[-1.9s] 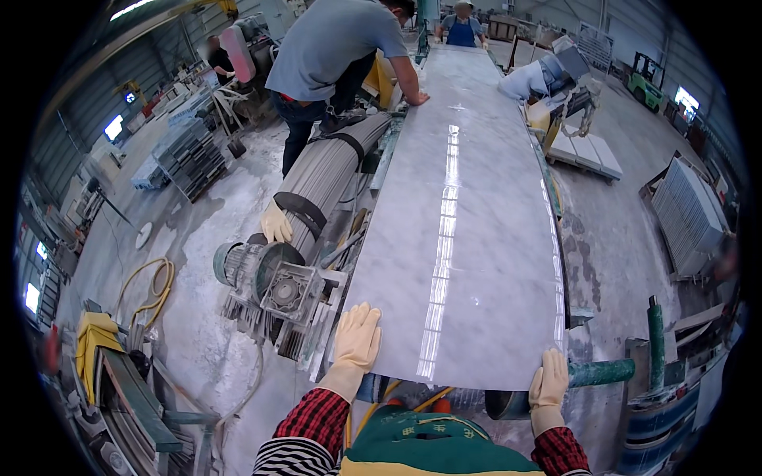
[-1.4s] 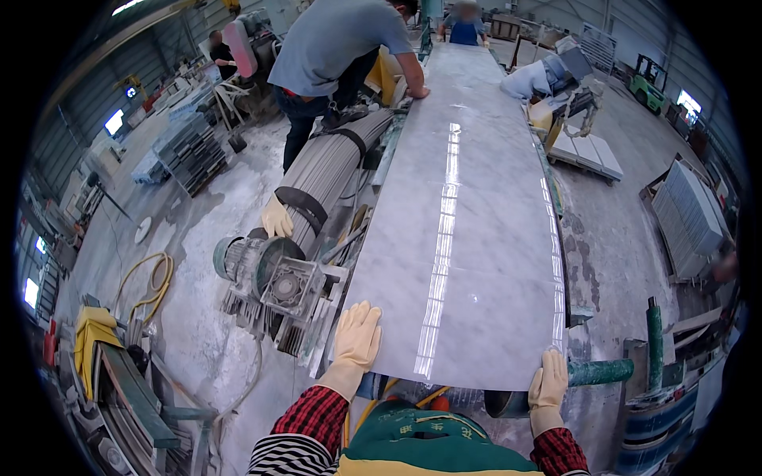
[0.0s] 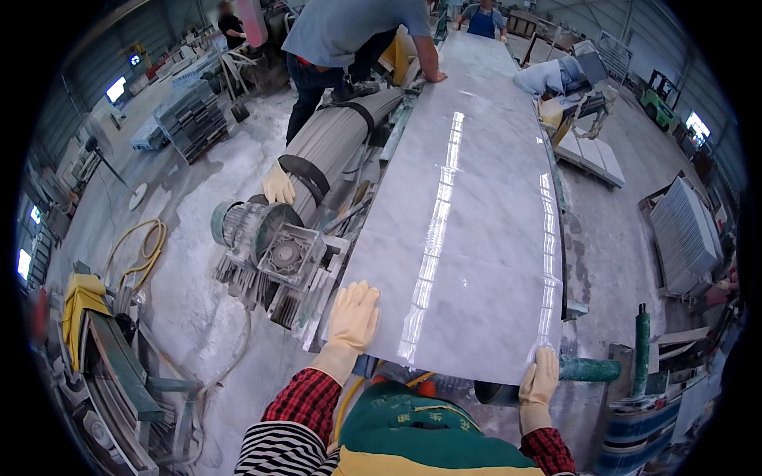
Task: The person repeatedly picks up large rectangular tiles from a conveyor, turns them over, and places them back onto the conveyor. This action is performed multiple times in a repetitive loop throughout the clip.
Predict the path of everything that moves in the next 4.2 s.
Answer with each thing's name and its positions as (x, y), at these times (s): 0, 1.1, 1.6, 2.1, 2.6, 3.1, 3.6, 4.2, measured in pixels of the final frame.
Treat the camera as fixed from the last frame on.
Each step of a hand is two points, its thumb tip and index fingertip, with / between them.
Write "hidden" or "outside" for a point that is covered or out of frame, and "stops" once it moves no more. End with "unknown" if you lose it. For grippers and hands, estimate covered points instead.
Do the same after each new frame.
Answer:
polished grey-white marble tile: (452, 300) (452, 300) (452, 300) (463, 320) (467, 305) (469, 305) (483, 321) (428, 305)
left hand: (376, 309)/(377, 293) (429, 382)/(451, 352) (451, 362)/(465, 349) (419, 354)/(446, 336) (403, 351)/(441, 326) (402, 355)/(440, 328) (435, 356)/(457, 340) (406, 364)/(410, 353)
right hand: (536, 365)/(541, 350) (527, 394)/(537, 376) (514, 421)/(519, 408) (509, 430)/(506, 423) (495, 424)/(490, 418) (494, 417)/(486, 408) (439, 388)/(435, 372) (515, 376)/(502, 377)

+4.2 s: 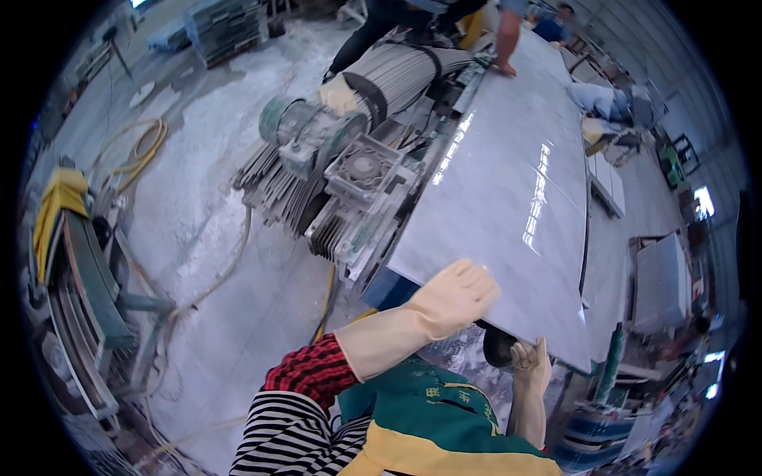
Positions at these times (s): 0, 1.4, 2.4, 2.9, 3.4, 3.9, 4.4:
polished grey-white marble tile: (500, 256) (485, 286) (480, 306) (539, 341) (567, 428) (561, 433) (566, 440)
left hand: (478, 308)/(484, 297) (449, 334)/(468, 326) (477, 241)/(453, 225) (544, 268)/(521, 249) (581, 393)/(566, 383) (573, 395)/(558, 388) (560, 407)/(546, 409)
right hand: (544, 341)/(529, 341) (497, 354)/(487, 358) (459, 347)/(438, 351) (509, 379)/(498, 370) (568, 457)/(561, 454) (544, 469)/(536, 459) outside/(509, 470)

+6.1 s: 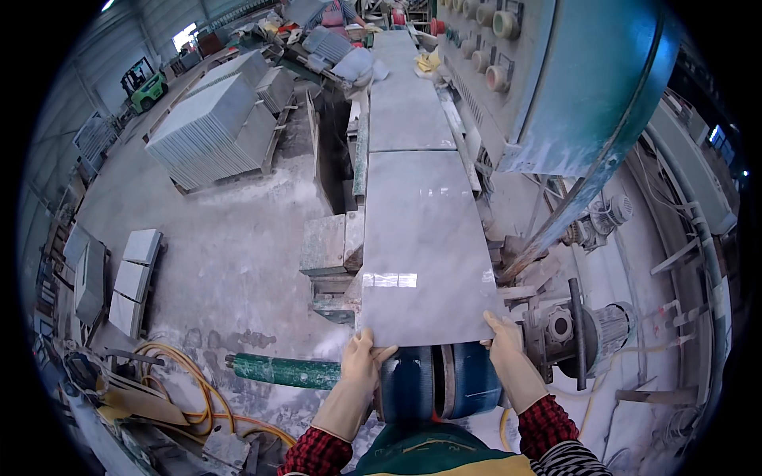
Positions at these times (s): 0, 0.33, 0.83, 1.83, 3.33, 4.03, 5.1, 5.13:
left hand: (368, 328)/(376, 329) (368, 324)/(375, 325) (368, 320)/(373, 321) outside outside unknown
right hand: (484, 313)/(482, 314) (483, 307)/(481, 308) (491, 320)/(481, 321) (333, 414)/(346, 419) outside outside outside outside

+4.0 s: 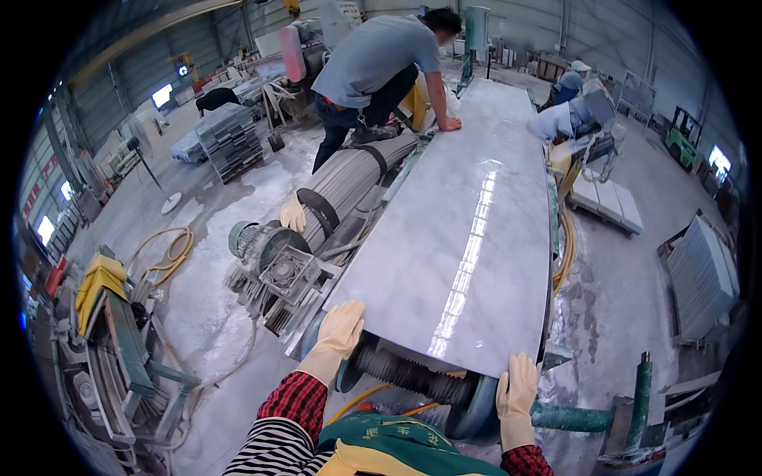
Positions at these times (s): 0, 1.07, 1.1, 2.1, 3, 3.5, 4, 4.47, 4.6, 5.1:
polished grey-white marble tile: (445, 295) (445, 295) (445, 295) (445, 295) (445, 295) (445, 295) (445, 295) (445, 295) (445, 295) (434, 311)
left hand: (361, 321)/(362, 306) (369, 316)/(371, 303) (368, 317)/(371, 304) (364, 324)/(368, 312) (362, 327)/(366, 314) (361, 328)/(365, 316) (363, 330)/(366, 317) (365, 335)/(362, 329) (366, 337)/(363, 332) (369, 339)/(367, 337)
right hand: (506, 375)/(515, 360) (519, 371)/(529, 358) (519, 372)/(529, 358) (514, 376)/(524, 361) (512, 378)/(522, 364) (513, 379)/(522, 365) (518, 381)/(527, 366) (528, 389)/(537, 374) (528, 393)/(534, 379) (433, 385)/(443, 350)

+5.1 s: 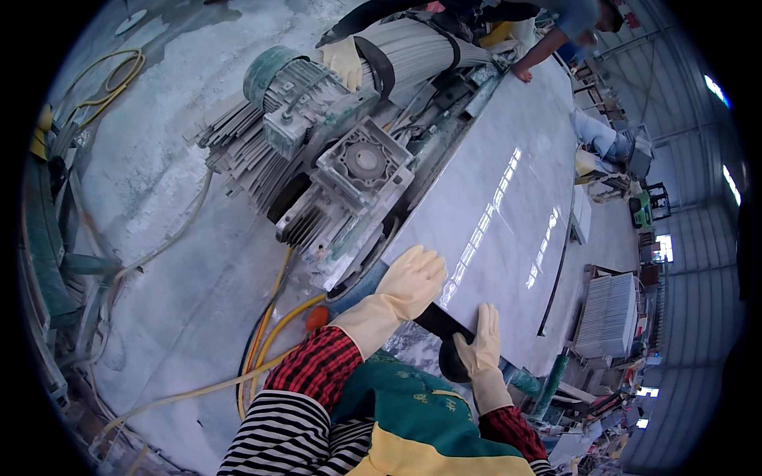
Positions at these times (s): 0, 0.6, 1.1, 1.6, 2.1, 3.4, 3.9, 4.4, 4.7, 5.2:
polished grey-white marble tile: (488, 264) (486, 261) (499, 236) (512, 217) (504, 231) (452, 241) (440, 252) (455, 291) (445, 310) (431, 310)
left hand: (437, 284)/(435, 281) (441, 303)/(447, 296) (438, 306)/(441, 294) (430, 308)/(433, 294) (434, 309)/(435, 302) (451, 244)/(473, 246) (424, 256)/(451, 251) (401, 305)/(424, 300) (393, 338)/(418, 337) (436, 293)/(464, 278)
right hand: (464, 335)/(486, 306) (469, 321)/(486, 291) (519, 328)/(522, 288) (538, 327)/(534, 283) (539, 324)/(533, 285) (506, 375)/(506, 346) (520, 365)/(511, 341) (464, 357)/(454, 357) (448, 382)/(439, 379) (416, 359)/(399, 351)

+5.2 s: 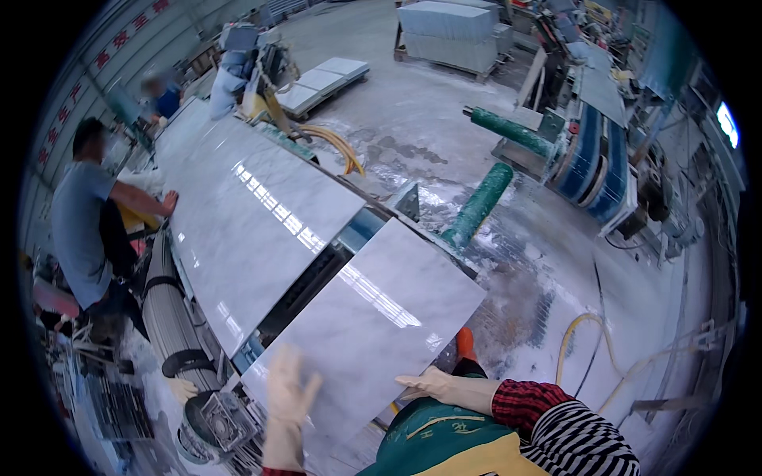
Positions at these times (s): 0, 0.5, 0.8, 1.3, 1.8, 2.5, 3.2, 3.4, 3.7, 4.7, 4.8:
polished grey-white marble tile: (367, 339) (383, 328) (406, 298) (532, 190) (578, 202) (584, 198) (596, 165) (596, 154) (601, 140) (595, 143) (595, 142)
left hand: (317, 379)/(302, 354) (282, 346)/(280, 356) (293, 330)/(287, 339) (471, 183)/(453, 203) (545, 183)/(525, 199) (543, 194)/(540, 213) (555, 179)/(554, 191) (551, 164)/(548, 174) (561, 145)/(562, 155) stops
right hand: (398, 381)/(398, 383) (408, 383)/(397, 388) (435, 370)/(420, 370) (564, 213)/(558, 207) (604, 200)/(599, 207) (606, 272)/(588, 285) (624, 222)/(611, 233) (621, 204)/(613, 211) (621, 189)/(615, 197) (617, 181)/(612, 192) (616, 181)/(612, 192)

